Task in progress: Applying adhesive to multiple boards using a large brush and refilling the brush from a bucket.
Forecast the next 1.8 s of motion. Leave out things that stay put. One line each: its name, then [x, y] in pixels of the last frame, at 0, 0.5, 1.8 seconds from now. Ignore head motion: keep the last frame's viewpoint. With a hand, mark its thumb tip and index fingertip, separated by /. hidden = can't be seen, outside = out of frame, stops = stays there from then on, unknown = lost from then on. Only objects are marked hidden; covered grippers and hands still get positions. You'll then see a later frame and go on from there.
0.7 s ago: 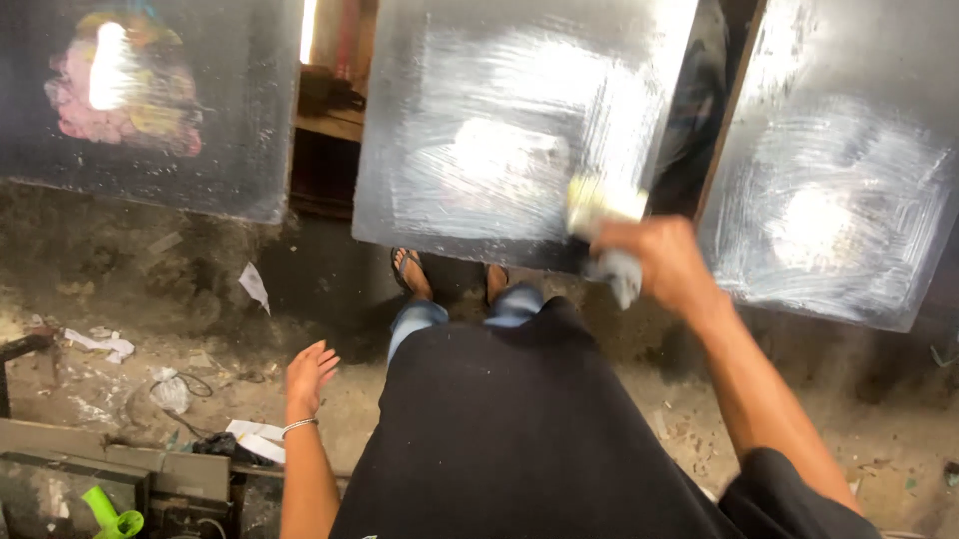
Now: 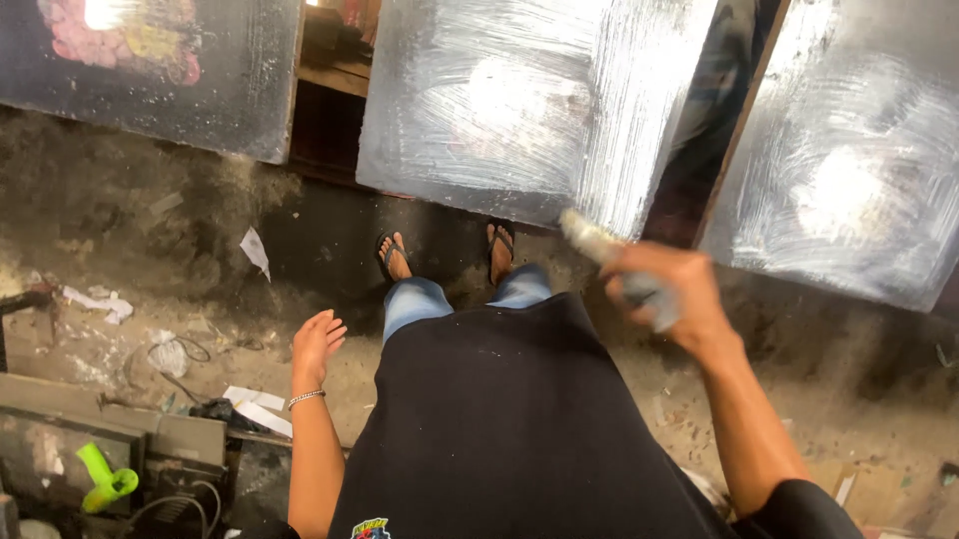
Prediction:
large adhesive brush with gray handle: [617, 265] [462, 161] outside
left hand: [328, 314]/[328, 314] [211, 292]/[217, 293] [184, 285]/[195, 286]
right hand: [606, 299]/[609, 269] [438, 150]/[446, 151] outside

